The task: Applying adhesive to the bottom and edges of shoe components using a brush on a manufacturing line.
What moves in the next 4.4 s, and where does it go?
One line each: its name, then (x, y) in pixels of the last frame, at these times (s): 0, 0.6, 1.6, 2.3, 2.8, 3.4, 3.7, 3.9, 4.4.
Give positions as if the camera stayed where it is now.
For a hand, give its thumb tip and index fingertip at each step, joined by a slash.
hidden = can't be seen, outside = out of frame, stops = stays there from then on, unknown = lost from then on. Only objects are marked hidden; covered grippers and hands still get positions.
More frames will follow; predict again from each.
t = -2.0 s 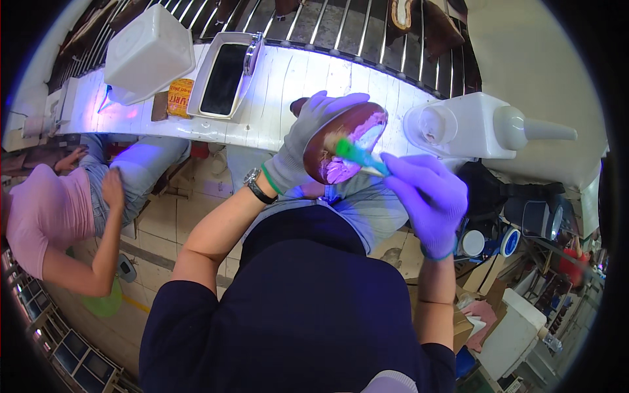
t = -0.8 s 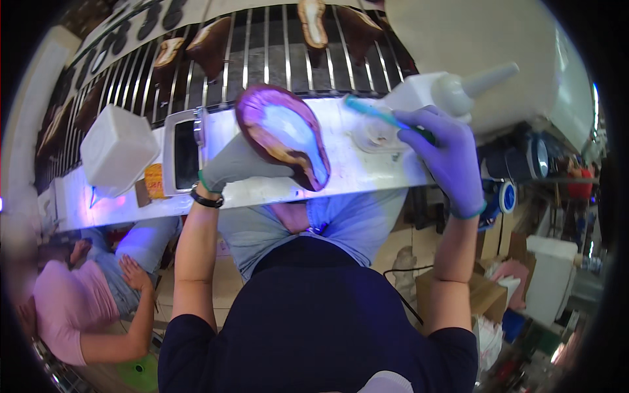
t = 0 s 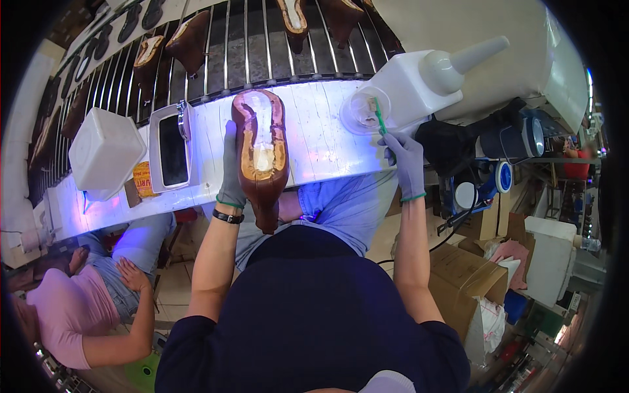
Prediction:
brown leather ankle boot: (261, 152) (293, 158) (303, 159) (304, 169) (297, 171) (292, 163) (288, 160) stops
green toothbrush: (381, 123) (367, 125) (339, 90) (334, 66) (340, 120) (341, 144) (335, 141) (341, 181) (337, 186)
left hand: (238, 140)/(263, 126) (263, 113)/(289, 115) (307, 154)/(285, 111) (305, 154)/(296, 123) (294, 146)/(301, 128) (282, 130)/(291, 131) (268, 120)/(281, 127) (261, 116)/(275, 119) (264, 115)/(280, 126)
right hand: (386, 137)/(380, 139) (384, 143)/(372, 131) (364, 112)/(355, 91) (367, 86)/(356, 72) (374, 122)/(357, 109) (374, 147)/(357, 135) (366, 148)/(350, 137) (371, 176)/(353, 165) (366, 180)/(347, 168)

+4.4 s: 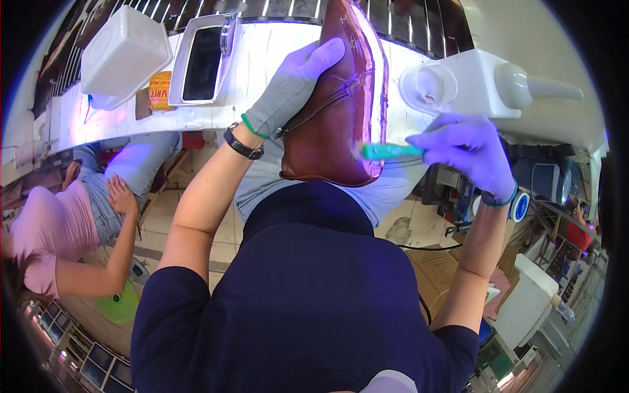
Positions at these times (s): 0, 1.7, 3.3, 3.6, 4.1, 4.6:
brown leather ankle boot: (342, 103) (307, 131) (307, 108) (364, 96) outside hidden
green toothbrush: (393, 151) (374, 18) (404, 97) stops
left hand: (338, 46)/(346, 66) (342, 109)/(351, 100) (261, 58)/(289, 45) (302, 84)/(319, 72) (283, 106)/(285, 124) (289, 91)/(277, 108)
right hand: (429, 156)/(415, 135) (405, 50)/(396, 28) (314, 184)/(326, 127) (375, 142)/(383, 105) outside (308, 13)/(313, 1)

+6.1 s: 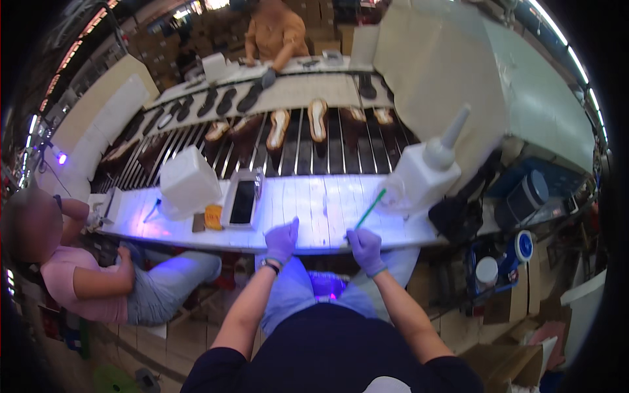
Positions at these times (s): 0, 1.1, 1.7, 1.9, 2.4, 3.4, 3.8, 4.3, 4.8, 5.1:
left hand: (296, 222)/(292, 235) (296, 225)/(291, 240) (328, 219)/(330, 232) (332, 235)/(346, 244) (335, 251)/(358, 264) (317, 198)/(324, 226) (360, 254)/(350, 253) (360, 256)/(353, 255) (364, 258)/(355, 256) (366, 262)/(358, 261)
right hand: (348, 233)/(349, 240) (337, 240)/(347, 248) (340, 247)/(349, 252) (341, 244)/(350, 250) (341, 241)/(349, 248) (321, 237)/(331, 243) (318, 254)/(330, 256) (297, 238)/(309, 243) stops

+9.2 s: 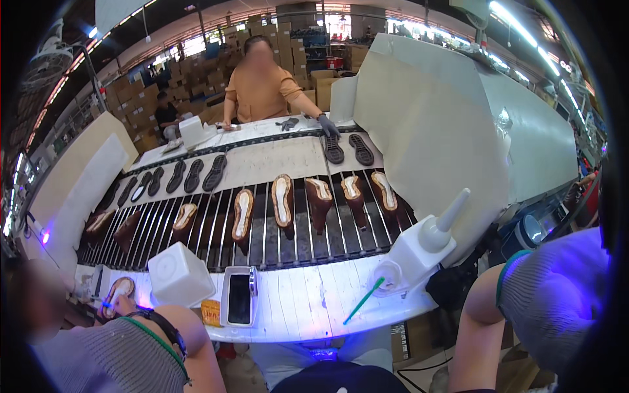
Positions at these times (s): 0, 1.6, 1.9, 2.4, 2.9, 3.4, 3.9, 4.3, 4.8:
green toothbrush: (364, 301) (364, 301) (364, 301) (364, 301) (368, 301) (372, 301) (408, 286) (400, 283) (407, 294)
brown leather ankle boot: (318, 200) (318, 200) (316, 200) (312, 209) (295, 301) (301, 330) (298, 333) (301, 334) (307, 330)
left hand: (232, 344)/(227, 266) (251, 324)/(253, 320) (306, 328)/(307, 315) (312, 331)/(314, 322) (306, 319)/(303, 299) (326, 343)/(316, 324) (322, 348)/(313, 329) (324, 347)/(315, 328) (323, 338)/(315, 320)
right hand: (511, 242)/(517, 216) (356, 176)/(354, 184) (313, 205)/(329, 201) (326, 204)/(328, 203) (349, 306)/(352, 274) (367, 300)/(369, 295) (409, 294)/(415, 284) (405, 290)/(409, 289) (407, 295)/(402, 295)

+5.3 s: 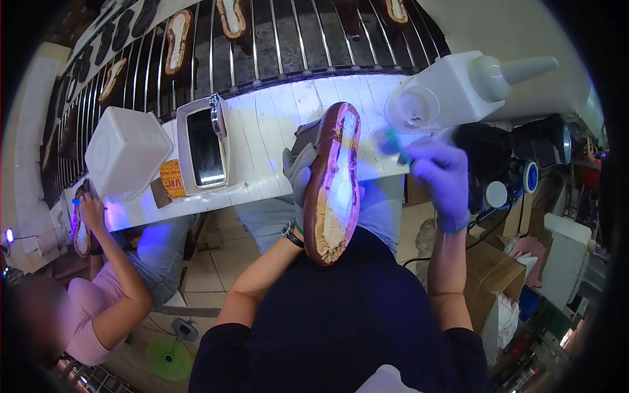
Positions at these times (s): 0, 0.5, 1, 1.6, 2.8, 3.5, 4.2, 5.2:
green toothbrush: (399, 147) (372, 177) (374, 118) (368, 149) (354, 208) (399, 141) (422, 123) (390, 123)
brown leather ankle boot: (331, 184) (339, 184) (339, 182) (335, 183) (333, 176) (341, 168) (306, 112) (319, 162)
left hand: (289, 168)/(344, 160) (360, 186)/(320, 172) (358, 182)/(323, 170) (363, 184)/(324, 160) (358, 196)/(341, 147) (352, 207)/(355, 137) (311, 141)/(308, 113) (280, 128)/(306, 120)
right hand: (411, 166)/(402, 154) (383, 190)/(381, 173) (389, 134)/(387, 130) (386, 163)/(382, 158) (378, 220)/(372, 200) (424, 164)/(423, 143) (431, 139)/(435, 134) (418, 143)/(407, 129)

